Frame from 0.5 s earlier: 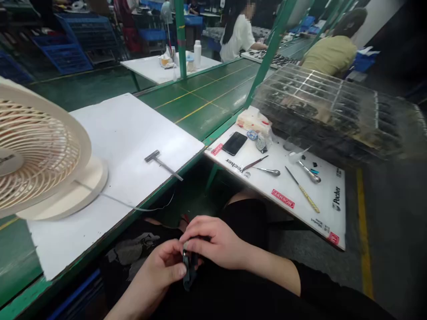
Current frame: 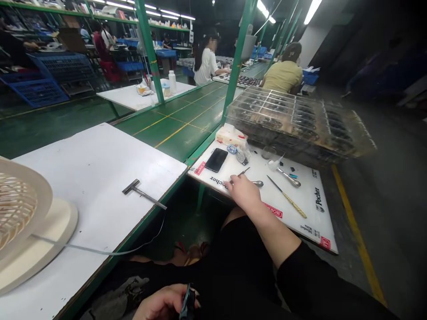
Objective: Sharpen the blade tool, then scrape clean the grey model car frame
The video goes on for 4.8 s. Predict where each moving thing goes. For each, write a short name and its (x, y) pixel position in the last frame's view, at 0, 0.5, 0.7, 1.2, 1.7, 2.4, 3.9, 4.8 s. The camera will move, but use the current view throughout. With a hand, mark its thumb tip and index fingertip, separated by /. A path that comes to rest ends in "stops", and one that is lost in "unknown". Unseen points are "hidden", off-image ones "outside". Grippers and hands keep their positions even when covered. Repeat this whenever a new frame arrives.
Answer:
grey model car frame: (166, 299) (156, 277) (145, 270) (148, 274) (152, 293) (161, 300) (168, 312) (168, 308)
blade tool with red-brown handle: (240, 174) (243, 181) (215, 221) (188, 266) (193, 273) (188, 283) (198, 306) (205, 316)
right hand: (224, 183)/(228, 178) (237, 190)/(241, 191) (220, 234)/(220, 230) (197, 278)/(180, 259) (190, 284)/(188, 290) (197, 286)/(182, 283) (199, 310)/(185, 308) (210, 319)/(188, 314)

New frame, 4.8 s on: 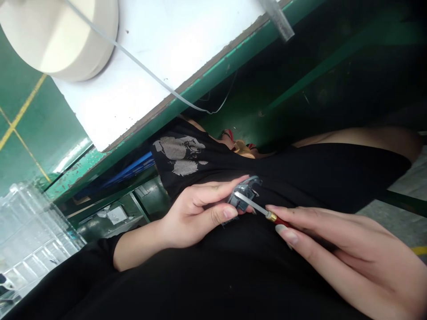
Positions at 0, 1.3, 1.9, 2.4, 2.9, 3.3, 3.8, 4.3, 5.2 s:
grey model car frame: (243, 196) (240, 195) (239, 188) (240, 189) (240, 184) (238, 179) (238, 186) stops
blade tool with red-brown handle: (274, 218) (270, 211) (265, 206) (267, 206) (266, 204) (264, 200) (266, 203) stops
left hand: (240, 215)/(260, 178) (236, 207)/(252, 174) (235, 196)/(244, 164) (235, 200)/(248, 167) (238, 195)/(246, 162) (236, 192)/(241, 157) (231, 193)/(246, 160) (233, 201)/(243, 165) (234, 201)/(246, 163)
right hand: (283, 227)/(264, 213) (279, 217)/(259, 208) (270, 212)/(251, 205) (274, 213)/(257, 206) (272, 209)/(255, 202) (267, 208)/(253, 199) (271, 213)/(258, 201) (271, 215)/(255, 202) (270, 213)/(254, 195)

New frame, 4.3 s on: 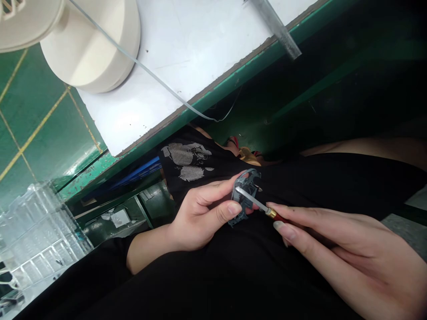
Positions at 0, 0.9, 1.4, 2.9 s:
grey model car frame: (245, 196) (245, 196) (246, 196) (223, 185)
blade tool with red-brown handle: (274, 215) (274, 216) (274, 216) (267, 204)
left hand: (242, 209)/(252, 173) (242, 209)/(255, 172) (244, 210)/(258, 174) (245, 220)/(217, 154)
right hand: (280, 226)/(264, 211) (279, 223)/(262, 204) (278, 225)/(263, 211) (284, 222)/(271, 198)

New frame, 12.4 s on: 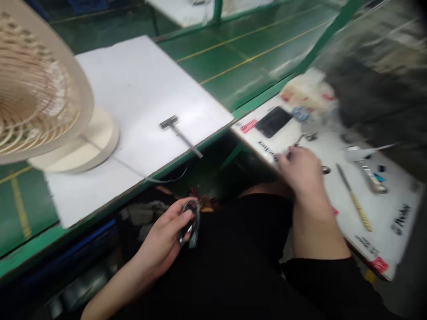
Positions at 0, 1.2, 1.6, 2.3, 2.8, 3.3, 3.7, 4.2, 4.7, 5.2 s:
grey model car frame: (190, 223) (197, 236) (195, 230) (200, 232) (196, 234) (195, 235) (196, 233) stops
left hand: (196, 210)/(196, 203) (200, 238)/(203, 215) (194, 225)/(197, 208) (200, 226)/(201, 210) (199, 233)/(200, 211) (195, 228)/(199, 211) (197, 234)/(197, 210) (198, 237)/(195, 208) (196, 234)/(195, 209) (196, 231)/(195, 208)

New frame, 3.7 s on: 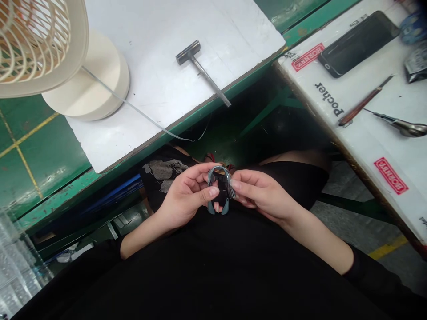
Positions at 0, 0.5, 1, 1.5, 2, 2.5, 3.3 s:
grey model car frame: (219, 189) (218, 187) (218, 187) (217, 188) (220, 191) (222, 192) (227, 203)
left hand: (221, 191)/(222, 166) (221, 193)/(219, 165) (220, 190)/(218, 166) (219, 188)/(218, 166) (220, 183)/(224, 168) (223, 185)/(227, 168) (224, 190)/(234, 172)
right hand: (228, 182)/(238, 195) (230, 181)/(237, 195) (227, 188)/(234, 194) (225, 189)/(236, 194) (229, 183)/(236, 195) (232, 182)/(235, 193) (239, 201)/(223, 164)

